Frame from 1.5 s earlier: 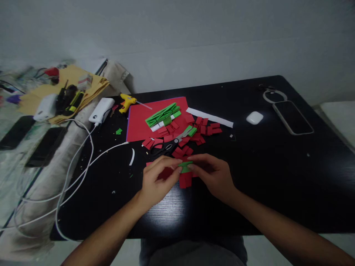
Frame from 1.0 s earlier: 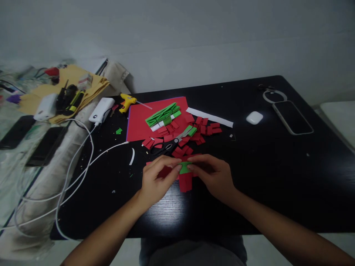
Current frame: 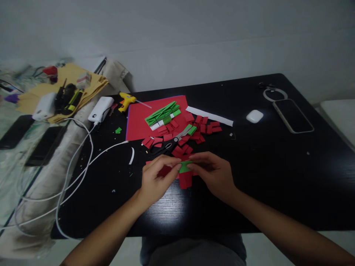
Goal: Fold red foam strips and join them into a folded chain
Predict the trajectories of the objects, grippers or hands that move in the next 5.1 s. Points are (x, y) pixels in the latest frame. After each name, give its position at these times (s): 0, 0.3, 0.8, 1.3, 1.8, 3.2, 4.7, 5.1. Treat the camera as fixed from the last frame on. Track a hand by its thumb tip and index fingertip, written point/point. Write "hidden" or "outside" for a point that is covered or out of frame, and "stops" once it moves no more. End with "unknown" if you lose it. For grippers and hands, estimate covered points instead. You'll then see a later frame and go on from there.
long red folded strip: (185, 179) (185, 179) (186, 178) (184, 179) (185, 180) (190, 193) (187, 181) (186, 182)
left hand: (179, 166)/(180, 162) (179, 166)/(180, 162) (179, 166)/(178, 158) (180, 166)/(181, 166) (181, 168)/(182, 167) stops
right hand: (188, 166)/(190, 160) (187, 166)/(189, 160) (187, 165)/(190, 160) (187, 167)/(189, 161) (185, 167)/(187, 165) stops

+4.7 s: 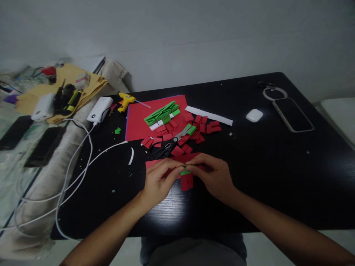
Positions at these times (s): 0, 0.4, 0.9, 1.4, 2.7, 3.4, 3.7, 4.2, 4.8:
small green folded piece: (185, 171) (186, 172) (183, 165) (181, 162) (181, 161) (181, 162) (180, 162) (180, 161) (183, 166)
long red folded strip: (187, 181) (186, 181) (184, 180) (183, 180) (183, 180) (178, 181) (178, 181) (181, 180) (182, 179)
left hand: (181, 169)/(185, 168) (181, 167)/(184, 168) (180, 161)/(180, 164) (180, 157)/(178, 161) (179, 156)/(179, 162) (180, 157)/(181, 162) (180, 156)/(179, 159) (178, 156)/(174, 151) (178, 166)/(183, 159)
right hand: (185, 167)/(186, 166) (185, 167)/(185, 167) (186, 163)/(185, 161) (185, 168)/(183, 166) (191, 167)/(183, 168) (185, 167)/(184, 164) (186, 167)/(182, 165) (187, 172)/(182, 166) (187, 167)/(186, 159)

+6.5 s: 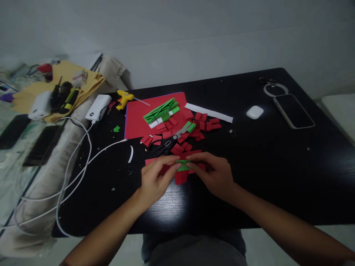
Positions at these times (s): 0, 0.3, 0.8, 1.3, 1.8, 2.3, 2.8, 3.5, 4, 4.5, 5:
small green folded piece: (184, 166) (183, 164) (181, 166) (184, 155) (188, 144) (192, 141) stops
long red folded strip: (181, 176) (182, 177) (185, 180) (197, 176) (199, 173) (197, 173) (192, 169) (189, 167) (182, 168) (183, 172) (183, 173)
small red folded piece: (156, 137) (156, 137) (156, 137) (157, 137) (152, 135) (164, 142) (180, 156) (181, 155) (180, 154) (182, 159) (183, 162)
left hand: (178, 166)/(179, 158) (178, 163)/(179, 157) (146, 138)/(148, 133) (155, 140)/(153, 134) (148, 134)/(148, 135) (164, 145)/(161, 137) (174, 158)/(178, 155) (179, 158)/(177, 153) (178, 159)/(174, 153) (181, 163)/(180, 158) (182, 164)/(181, 162)
right hand: (187, 164)/(186, 160) (186, 163)/(186, 158) (183, 163)/(183, 159) (187, 152)/(188, 149) (192, 146)/(194, 148) (187, 157)/(187, 152) (185, 161)/(186, 149) (187, 158)/(186, 152) (186, 158)/(182, 153) (185, 164)/(185, 157) (186, 164)/(186, 160)

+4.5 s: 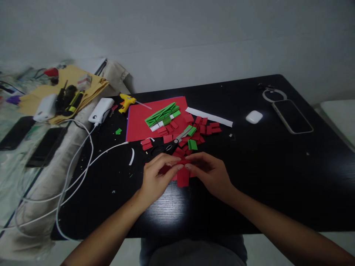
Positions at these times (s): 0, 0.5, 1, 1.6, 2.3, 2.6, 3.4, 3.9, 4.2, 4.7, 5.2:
long red folded strip: (183, 175) (184, 176) (184, 175) (184, 176) (184, 177) (184, 180) (182, 182) (186, 171) (185, 174) (185, 180) (182, 181)
left hand: (181, 166)/(181, 161) (182, 167)/(182, 165) (181, 169)/(182, 166) (180, 169)/(178, 162) (182, 168)/(180, 166) (182, 170)/(176, 157) (185, 173)/(185, 164) (183, 171)/(179, 158) (180, 170)/(183, 164) (182, 164)/(180, 159) (179, 161)/(177, 156)
right hand: (185, 167)/(185, 160) (186, 167)/(187, 164) (185, 169)/(187, 161) (186, 168)/(188, 164) (185, 169)/(186, 163) (186, 171)/(185, 168) (186, 173)/(185, 172) (188, 167)/(187, 166) (187, 167)/(186, 166) (189, 164)/(187, 159) (189, 171)/(182, 167)

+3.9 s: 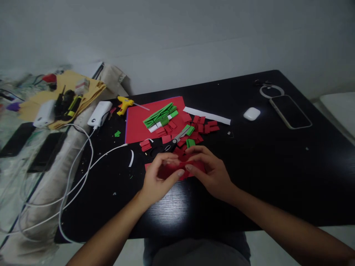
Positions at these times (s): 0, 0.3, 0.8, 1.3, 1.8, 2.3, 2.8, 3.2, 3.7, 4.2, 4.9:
long red folded strip: (185, 171) (184, 174) (184, 180) (182, 180) (182, 180) (181, 180) (183, 179) (184, 175) (185, 175) (186, 175) (183, 173)
left hand: (182, 171)/(177, 158) (179, 170)/(182, 164) (181, 164)/(179, 159) (178, 161)/(176, 156) (178, 160)/(176, 156) (177, 160)/(174, 156) (178, 162)/(174, 160) (179, 162)/(176, 161) (181, 163)/(177, 162) (182, 164)/(176, 162) (179, 161)/(173, 161)
right hand: (187, 166)/(186, 165) (186, 167)/(185, 166) (187, 164)/(186, 159) (188, 171)/(181, 167) (189, 171)/(181, 167) (187, 176)/(180, 166) (185, 172)/(181, 170) (183, 172)/(182, 171) (185, 171)/(181, 169) (180, 172)/(181, 168) (184, 170)/(177, 167)

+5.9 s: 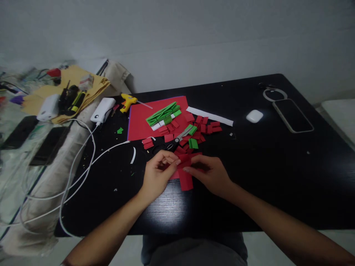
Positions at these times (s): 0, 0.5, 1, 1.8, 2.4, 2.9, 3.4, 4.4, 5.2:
long red folded strip: (185, 174) (185, 171) (185, 168) (187, 167) (187, 167) (185, 163) stops
small red folded piece: (183, 159) (169, 149) (157, 150) stops
left hand: (181, 162)/(177, 160) (165, 149)/(165, 144) (177, 170)/(180, 160) (181, 167)/(180, 167) (182, 167)/(179, 168) (183, 163)/(176, 163) (187, 165)/(183, 160) (180, 164)/(180, 159) (180, 163)/(180, 162)
right hand: (184, 169)/(185, 168) (188, 168)/(184, 168) (191, 166)/(186, 166) (188, 166)/(190, 166) (186, 166)/(192, 165) (186, 167)/(192, 155) (188, 163)/(187, 158) (187, 166)/(188, 162) (187, 166)/(188, 164)

